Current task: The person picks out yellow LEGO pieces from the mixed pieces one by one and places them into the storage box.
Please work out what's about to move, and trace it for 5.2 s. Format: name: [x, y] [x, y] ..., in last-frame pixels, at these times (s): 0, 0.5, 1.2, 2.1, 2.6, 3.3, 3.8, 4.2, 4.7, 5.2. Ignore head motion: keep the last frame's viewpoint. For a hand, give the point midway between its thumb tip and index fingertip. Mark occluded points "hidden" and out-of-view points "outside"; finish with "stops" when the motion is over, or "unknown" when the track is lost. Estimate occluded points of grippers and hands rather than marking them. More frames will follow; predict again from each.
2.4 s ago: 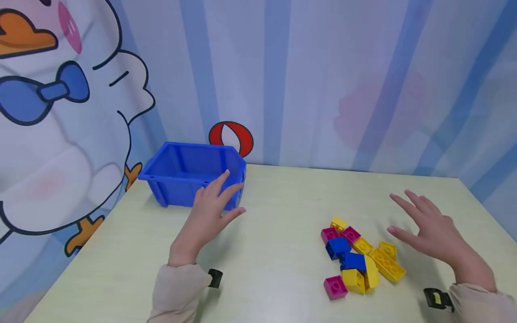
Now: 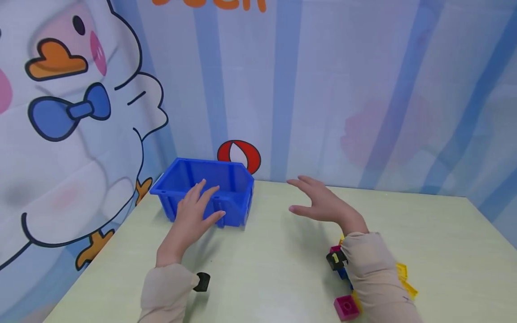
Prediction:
blue plastic storage box: [205, 190] [205, 190] [205, 190] [208, 189] [209, 190] [221, 197] [227, 202] [230, 205] [234, 209] [239, 213]
left hand: [223, 197] [210, 193] [188, 189] [184, 197] [184, 199] [190, 207] [196, 212] [199, 216] [205, 220] [209, 224]
right hand: [286, 193] [264, 194] [239, 201] [238, 209] [239, 211] [246, 219] [254, 225] [258, 230] [265, 235] [269, 240]

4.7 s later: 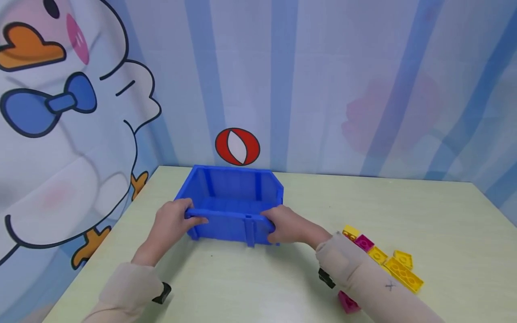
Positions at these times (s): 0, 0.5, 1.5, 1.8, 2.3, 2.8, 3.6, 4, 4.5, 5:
blue plastic storage box: [233, 204] [237, 208] [246, 219] [248, 221] [251, 224] [256, 231] [262, 240] [263, 243] stops
left hand: [203, 215] [207, 220] [215, 231] [217, 233] [220, 236] [224, 242] [230, 253] [232, 256] stops
right hand: [266, 229] [270, 234] [277, 245] [279, 247] [283, 251] [287, 258] [296, 269] [299, 274] stops

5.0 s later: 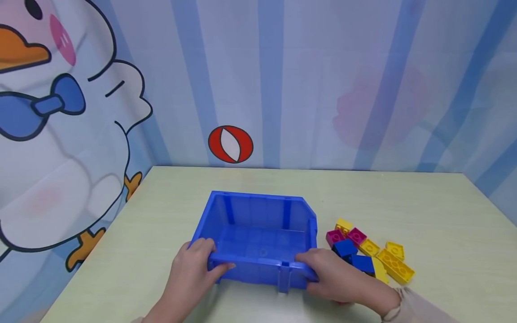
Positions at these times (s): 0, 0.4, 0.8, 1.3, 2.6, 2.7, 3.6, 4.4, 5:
left hand: [228, 254] [227, 255] [227, 255] [226, 255] [224, 243] [223, 240] [218, 233] stops
right hand: [293, 270] [293, 271] [293, 271] [293, 271] [294, 270] [293, 270] [293, 270] [301, 263] [327, 242]

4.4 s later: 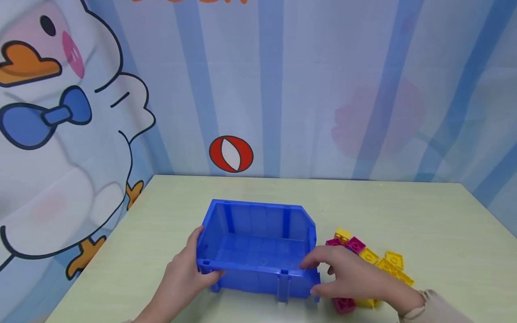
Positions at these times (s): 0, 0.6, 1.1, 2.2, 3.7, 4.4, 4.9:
right hand: [300, 270] [326, 250] [344, 247] [362, 280] [365, 284] stops

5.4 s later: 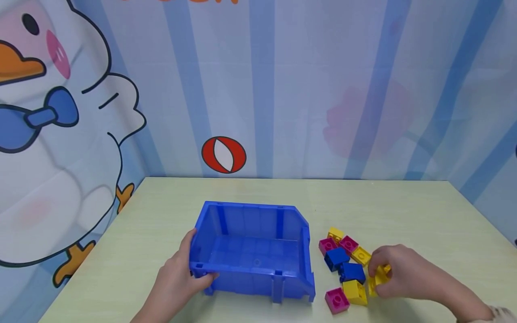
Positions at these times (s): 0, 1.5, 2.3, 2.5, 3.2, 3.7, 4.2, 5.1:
yellow curved LEGO piece: [376, 279] [378, 267] [378, 261] [377, 257] [366, 249] [362, 247] [354, 243] [337, 239]
right hand: [362, 277] [363, 263] [363, 257] [361, 253] [352, 247] [348, 242] [341, 241] [328, 238]

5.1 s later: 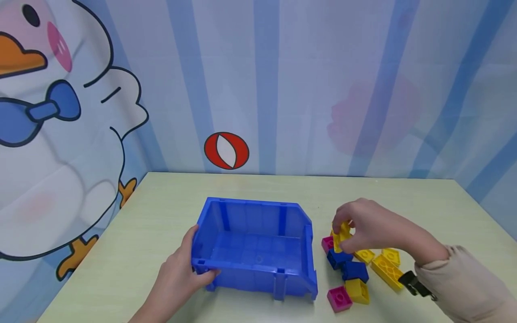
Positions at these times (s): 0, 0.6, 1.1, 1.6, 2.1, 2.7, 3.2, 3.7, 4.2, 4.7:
yellow curved LEGO piece: [341, 238] [333, 236] [328, 234] [318, 232] [310, 232] [302, 237] [293, 240] [286, 244] [278, 247] [276, 249]
right hand: [331, 237] [324, 236] [317, 234] [309, 232] [302, 233] [295, 237] [288, 240] [279, 244] [273, 246] [272, 251]

